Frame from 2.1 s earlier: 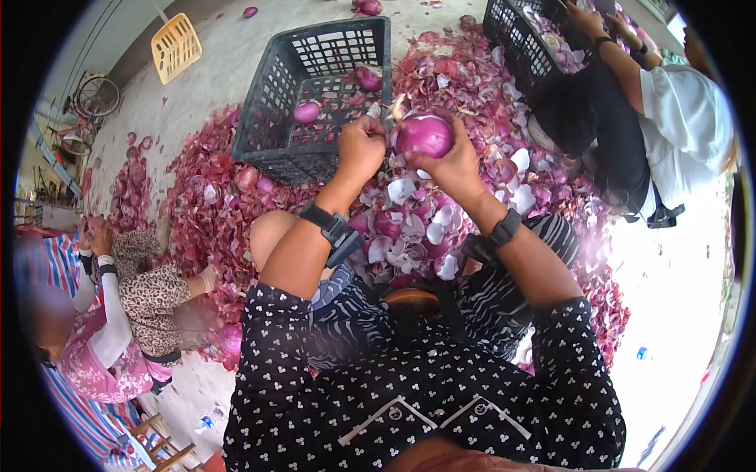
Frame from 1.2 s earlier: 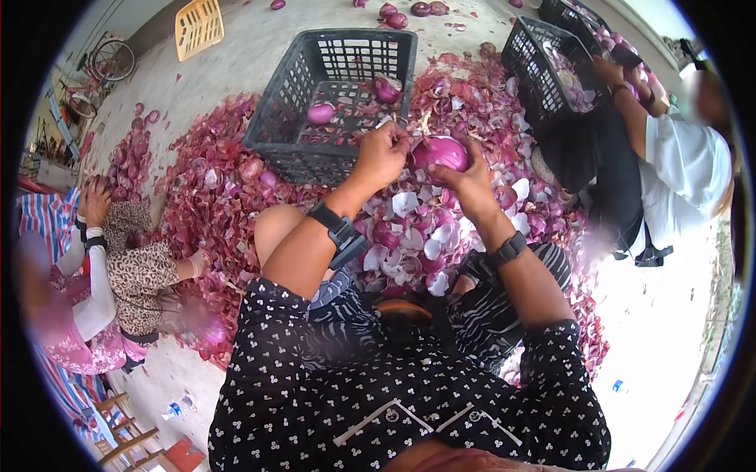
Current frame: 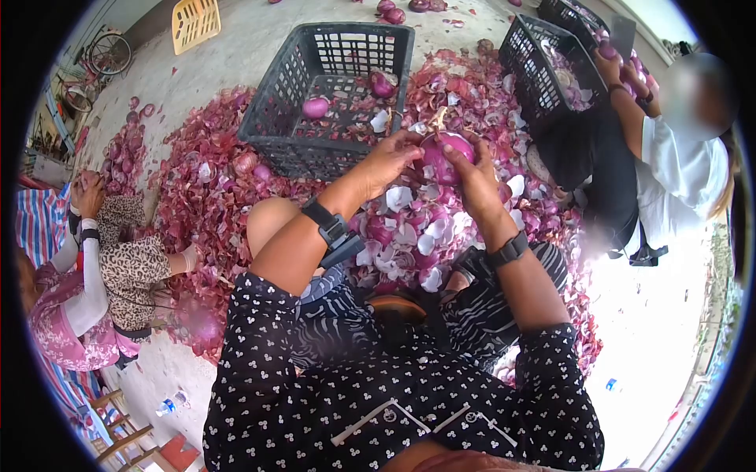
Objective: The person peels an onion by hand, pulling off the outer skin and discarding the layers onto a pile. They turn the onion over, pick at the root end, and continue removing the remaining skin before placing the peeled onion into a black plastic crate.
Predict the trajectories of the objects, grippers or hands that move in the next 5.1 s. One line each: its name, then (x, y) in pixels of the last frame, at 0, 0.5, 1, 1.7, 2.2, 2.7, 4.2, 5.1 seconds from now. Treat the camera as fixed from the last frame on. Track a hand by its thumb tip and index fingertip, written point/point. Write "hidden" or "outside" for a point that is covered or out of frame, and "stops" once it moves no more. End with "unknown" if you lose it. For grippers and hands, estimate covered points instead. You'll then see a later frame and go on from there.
left hand: (422, 148)/(424, 141) (413, 151)/(417, 137) (423, 158)/(420, 138) (418, 157)/(419, 136) (381, 128)/(386, 121) (427, 148)/(435, 134) (427, 153)/(439, 132) (431, 165)/(434, 147)
right hand: (445, 149)/(458, 133) (455, 137)/(459, 130) (449, 140)/(463, 130) (460, 136)/(471, 128) (484, 133)/(459, 132) (461, 143)/(441, 142) (436, 146)/(454, 133) (437, 166)/(454, 142)

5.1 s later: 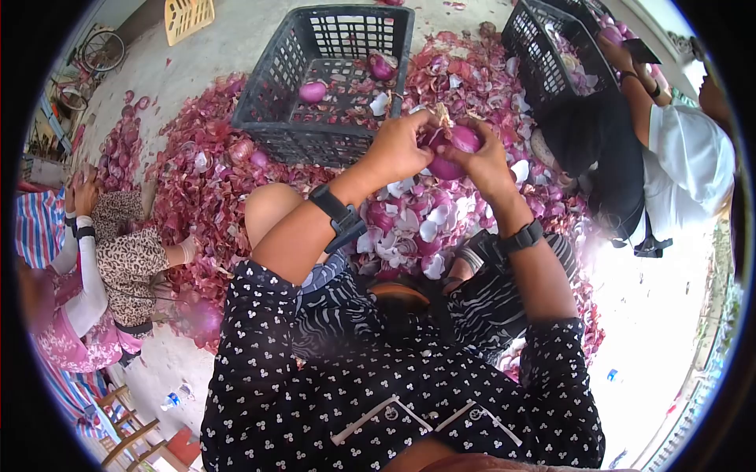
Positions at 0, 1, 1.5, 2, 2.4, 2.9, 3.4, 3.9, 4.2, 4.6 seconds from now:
red onion with dry stem: (451, 151) (453, 147) (441, 160) (445, 165) (447, 157) (473, 136) (457, 137) (462, 129) stops
left hand: (433, 149)/(437, 130) (397, 120)/(410, 116) (441, 145)/(445, 126) (431, 157)/(436, 135) (408, 145)/(414, 126) (393, 161)/(407, 153) (437, 141)/(434, 126) (447, 201)/(444, 195) (424, 136)/(425, 128) (439, 144)/(428, 123)
right hand: (440, 150)/(458, 125) (467, 138)/(463, 112) (435, 156)/(451, 119) (431, 175)/(446, 125) (446, 149)/(448, 119) (499, 111)/(467, 113) (481, 112)/(442, 121) (492, 116)/(451, 114) (495, 116)/(449, 114) (491, 116)/(446, 110)

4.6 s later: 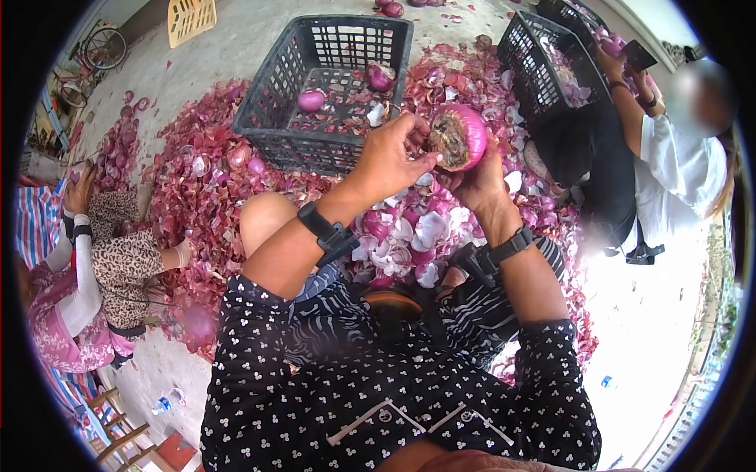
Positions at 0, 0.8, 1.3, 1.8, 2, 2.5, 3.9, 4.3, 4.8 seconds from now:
red onion with dry stem: (457, 137) (450, 138) (471, 136) (461, 141) (458, 141) (457, 139) (424, 151) (416, 139) (411, 140)
left hand: (436, 154)/(425, 134) (424, 148)/(419, 135) (416, 144)/(419, 146) (423, 144)/(422, 134) (424, 147)/(420, 145) (423, 142)/(422, 137) (431, 148)/(422, 106) (426, 131)/(407, 113) (413, 122)/(404, 114)
right hand: (486, 128)/(443, 122) (479, 134)/(444, 127) (490, 130)/(454, 123) (480, 132)/(445, 128) (477, 132)/(441, 130) (476, 131)/(441, 130) (456, 138)/(435, 154) (417, 166)/(437, 138) (431, 163)/(435, 134)

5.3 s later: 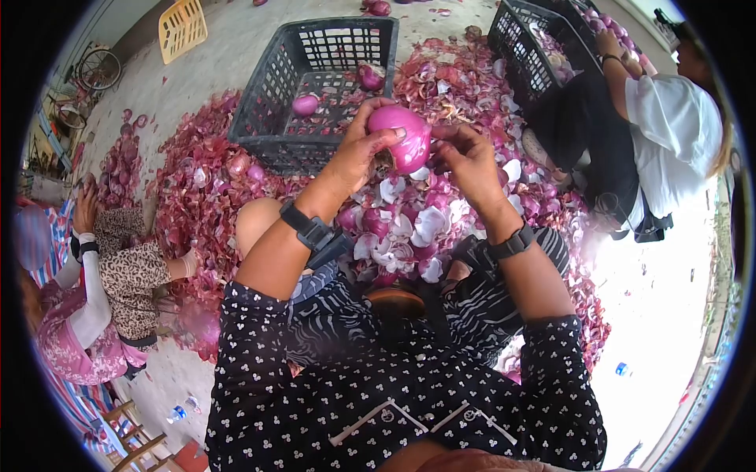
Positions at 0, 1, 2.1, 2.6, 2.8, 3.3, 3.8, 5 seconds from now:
red onion with dry stem: (399, 137) (400, 129) (553, 12) hidden hidden hidden hidden hidden
large red onion with rough root end: (371, 77) (371, 77) (371, 77) (371, 77) (372, 74) (337, 97) (338, 82) (391, 126)
left hand: (399, 131)/(392, 106) (398, 125)/(382, 87) (316, 62)/(320, 62) (363, 79)/(364, 63) (370, 86)/(375, 63) (352, 108)/(356, 89) (329, 58)/(329, 65) (400, 171)/(375, 89)
right hand: (435, 144)/(432, 134) (464, 73)/(446, 95) (519, 11)/(510, 11) (450, 71)/(440, 74) (463, 84)/(456, 88) (467, 85)/(459, 88) (458, 75)/(451, 77) (430, 138)/(426, 90)

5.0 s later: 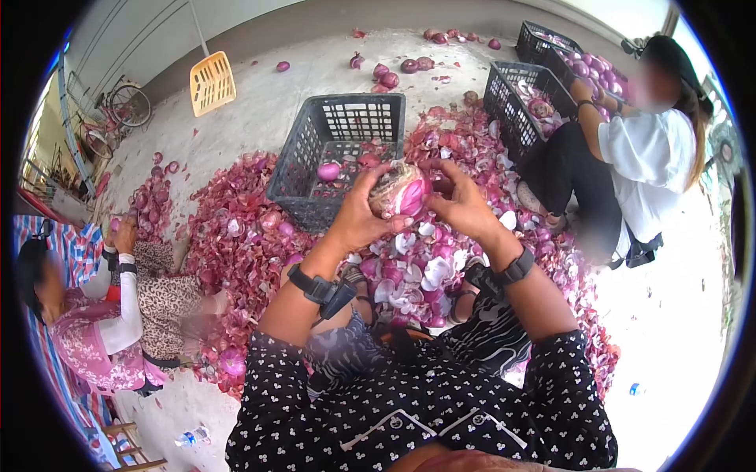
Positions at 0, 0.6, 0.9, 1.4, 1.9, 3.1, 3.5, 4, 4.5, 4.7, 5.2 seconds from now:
large red onion with rough root end: (400, 192) (396, 200) (402, 201) (402, 210) (395, 208) (395, 239) (392, 239) (391, 240) (391, 244) stops
left hand: (406, 222)/(389, 167) (392, 226)/(391, 161) (401, 225)/(402, 163) (400, 234)/(398, 174) (399, 236)/(386, 173) (399, 254)/(380, 199) (397, 259)/(382, 200) (389, 258)/(374, 199) (388, 268)/(378, 202) stops
right hand: (425, 199)/(422, 167) (426, 202)/(420, 188) (429, 205)/(426, 197) (443, 188)/(444, 184) (420, 219)/(417, 191) (417, 237)/(414, 215) (419, 236)/(414, 222) (434, 205)/(426, 203) (419, 234)/(413, 225) (418, 238)/(413, 227) (422, 230)/(414, 224)

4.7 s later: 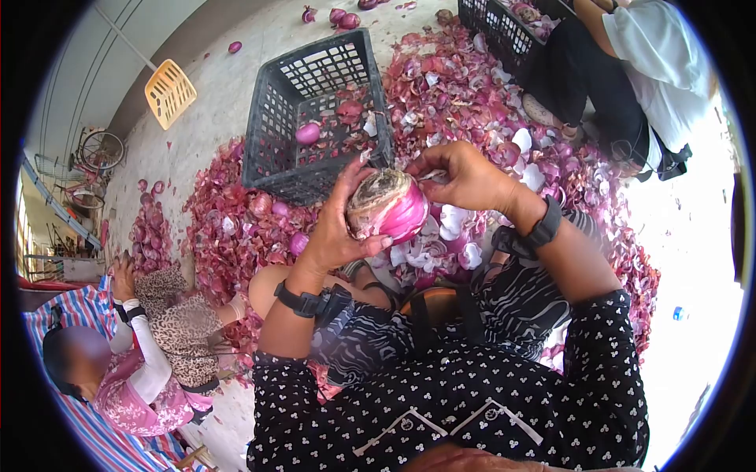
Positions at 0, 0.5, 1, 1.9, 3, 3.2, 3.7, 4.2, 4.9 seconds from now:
large red onion with rough root end: (387, 206) (390, 208) (388, 216) (370, 180) (383, 193) (384, 193) (350, 166) (372, 165) (387, 171)
left hand: (389, 245)/(360, 158) (391, 247)/(359, 156) (381, 255)/(359, 162) (339, 200)/(348, 144) (387, 221)/(362, 157) (390, 223)/(363, 157) (317, 165)/(335, 138) (363, 165)/(351, 142) (406, 197)/(369, 149)
right hand: (419, 190)/(409, 177) (422, 178)/(410, 172) (417, 188)/(410, 181) (422, 137)/(415, 137) (414, 189)/(405, 169) (414, 187)/(407, 169) (410, 177)/(400, 179) (382, 163)/(392, 139) (407, 177)/(403, 150)

